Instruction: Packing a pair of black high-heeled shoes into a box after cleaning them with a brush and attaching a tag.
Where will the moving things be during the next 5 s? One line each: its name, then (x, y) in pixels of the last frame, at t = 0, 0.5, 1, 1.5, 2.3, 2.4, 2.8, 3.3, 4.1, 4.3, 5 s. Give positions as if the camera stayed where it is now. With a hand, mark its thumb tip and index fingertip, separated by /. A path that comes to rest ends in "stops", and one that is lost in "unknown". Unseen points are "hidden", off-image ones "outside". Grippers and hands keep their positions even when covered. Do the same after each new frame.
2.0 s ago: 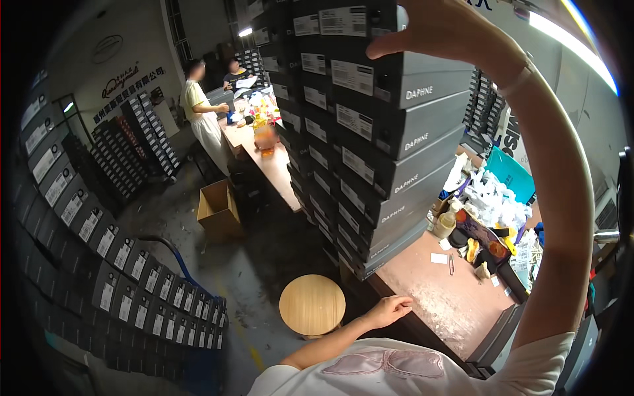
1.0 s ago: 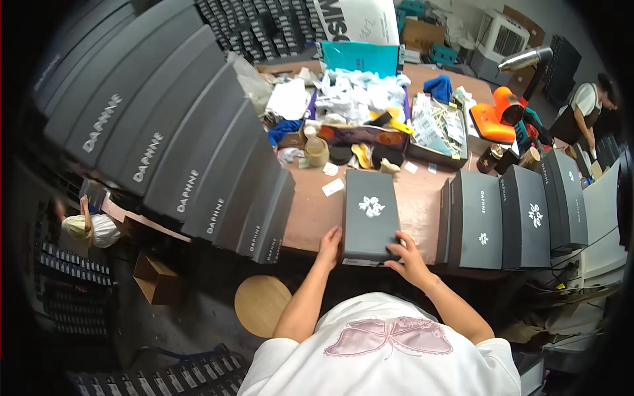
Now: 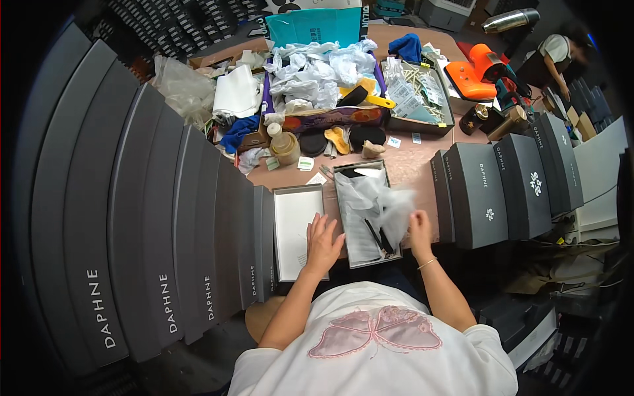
white tissue paper sheet: (356, 218) (356, 218) (354, 205) (308, 215) stops
black high-heeled shoe: hidden hidden (378, 237) (368, 226) (348, 242) (347, 242) (335, 229) (342, 231) (377, 244) stops
left hand: (344, 238)/(336, 221) (381, 251)/(374, 233) (358, 247)/(358, 239) (361, 263)/(366, 261) (323, 221)/(360, 229) (323, 221)/(360, 229) (317, 214)/(349, 220) (327, 218)/(357, 223) (374, 262)/(369, 242) (371, 255)/(367, 245) (371, 254)/(367, 256)
right hand: (407, 219)/(407, 217) (373, 216)/(363, 193) (389, 226)/(383, 221) (370, 208)/(364, 193) (371, 228)/(371, 210) (367, 227)/(367, 211) (360, 234)/(360, 220) (368, 266)/(373, 255) (392, 250)/(400, 249) (394, 251)/(401, 252) (390, 255)/(399, 257)

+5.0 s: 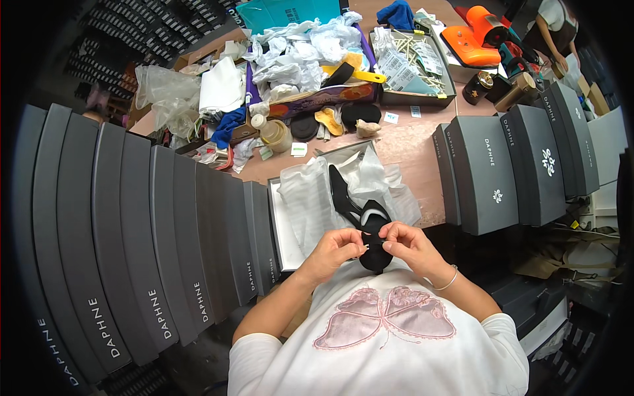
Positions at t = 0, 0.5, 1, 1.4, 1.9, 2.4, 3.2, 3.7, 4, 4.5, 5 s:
left hand: (364, 246)/(360, 249) (363, 252)/(365, 239) (364, 256)/(368, 246) (364, 258)/(371, 250) (364, 259)/(372, 247) (364, 262)/(372, 250) (360, 265)/(366, 253) (358, 264)/(368, 253) (358, 265)/(366, 255) (366, 265)/(367, 258) (351, 257)/(367, 247)
right hand: (384, 247)/(394, 249) (386, 248)/(391, 251) (393, 244)/(399, 246) (395, 246)/(399, 247) (401, 241)/(401, 243) (379, 262)/(384, 247) (393, 249)/(407, 251) (385, 269)/(381, 249) (375, 268)/(379, 257) (388, 257)/(395, 254) (397, 246)/(386, 237)

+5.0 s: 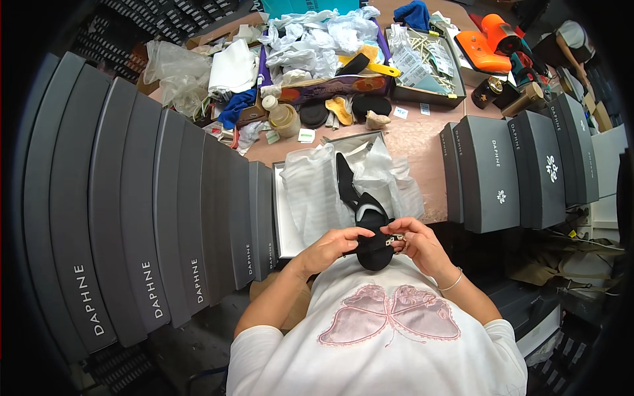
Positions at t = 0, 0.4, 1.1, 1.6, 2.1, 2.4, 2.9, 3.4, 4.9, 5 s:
black high-heeled shoe: (373, 231) (382, 229) (376, 199) (374, 202) (372, 205) (370, 208) (371, 212) (370, 208) (375, 199) (376, 199)
small metal thread snips: (326, 140) (326, 140) (326, 140) (326, 140) (326, 140) (326, 140) (321, 152) (324, 130) (358, 237) (358, 236)
left hand: (356, 244)/(373, 235) (368, 242)/(373, 227) (346, 214)/(356, 213) (345, 228)/(346, 221) (332, 235)/(340, 226) (326, 233)/(331, 227) (330, 239)/(334, 232) (329, 240)/(330, 231) (344, 234)/(349, 228) (344, 234)/(349, 229)
right hand: (403, 236)/(392, 226) (397, 244)/(393, 233) (377, 247)/(383, 237) (333, 140)/(336, 135) (325, 139)/(324, 134) (330, 151)/(333, 144) (329, 157)/(324, 150) (331, 127)/(328, 133) (367, 245)/(367, 232) (367, 246)/(367, 233)

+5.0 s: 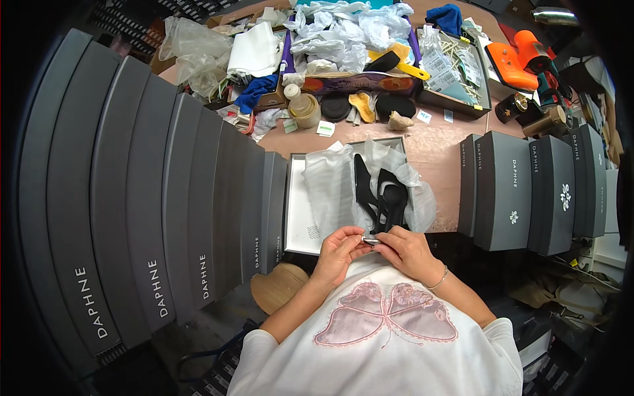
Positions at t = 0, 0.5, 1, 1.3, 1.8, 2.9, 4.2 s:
black high-heeled shoe: (392, 204) (393, 211) (402, 213) stops
small metal thread snips: (371, 241) (438, 168) stops
left hand: (356, 236)/(362, 232) (371, 247)/(373, 232) (401, 244)/(399, 237) (393, 245)/(393, 240) (397, 250)/(397, 239) (414, 248)/(418, 240) (414, 247)/(417, 243)
right hand: (378, 252)/(380, 238) (421, 213)/(423, 204) (414, 246)/(416, 244) (452, 228)/(450, 222) (408, 257)/(416, 238) (419, 250)/(424, 254) (423, 248)/(420, 253)

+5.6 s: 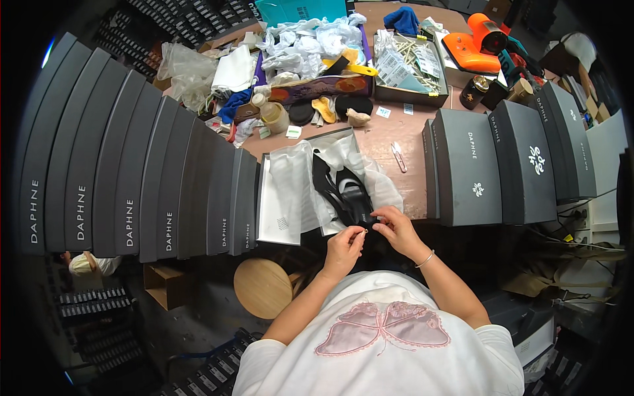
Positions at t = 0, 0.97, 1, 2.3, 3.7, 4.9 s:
black high-heeled shoe: (355, 198) (355, 198) (355, 197) (356, 198) (331, 186) (317, 158)
yellow cleaning brush: (361, 70) (361, 70) (361, 70) (361, 70) (361, 70) (364, 51)
left hand: (362, 234)/(363, 231) (358, 234)/(356, 233) (358, 234)/(356, 234) (369, 236)/(368, 217) (338, 189)/(344, 194) (318, 167)/(335, 168)
right hand: (375, 227)/(374, 214) (369, 230)/(369, 219) (368, 230)/(369, 219) (397, 198)/(396, 191) (303, 258)/(306, 253) (378, 59)/(372, 57)

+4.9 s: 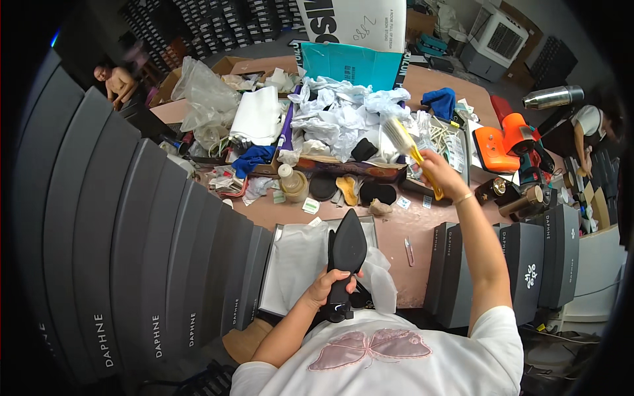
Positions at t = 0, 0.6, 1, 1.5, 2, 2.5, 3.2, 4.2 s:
black high-heeled shoe: (344, 261) (347, 287) (336, 287) (329, 286) (337, 288) (333, 279) (294, 250) (332, 278)
yellow cleaning brush: (409, 149) (368, 286) (333, 302) (397, 208) (338, 234) (361, 259) (388, 285) (420, 270)
left hand: (345, 274)/(359, 273) (343, 311)/(349, 306) (335, 316)/(341, 307) (310, 301)/(338, 302) (311, 271)/(350, 293) (308, 260)/(348, 277) (261, 225)/(295, 221) (325, 268)/(344, 282)
right hand: (420, 162)/(413, 155) (393, 311)/(375, 300) (391, 282)/(380, 265) (412, 236)/(410, 216) (360, 264)/(356, 241) (401, 268)/(397, 250) (399, 305)/(398, 287) (378, 201)/(375, 187)

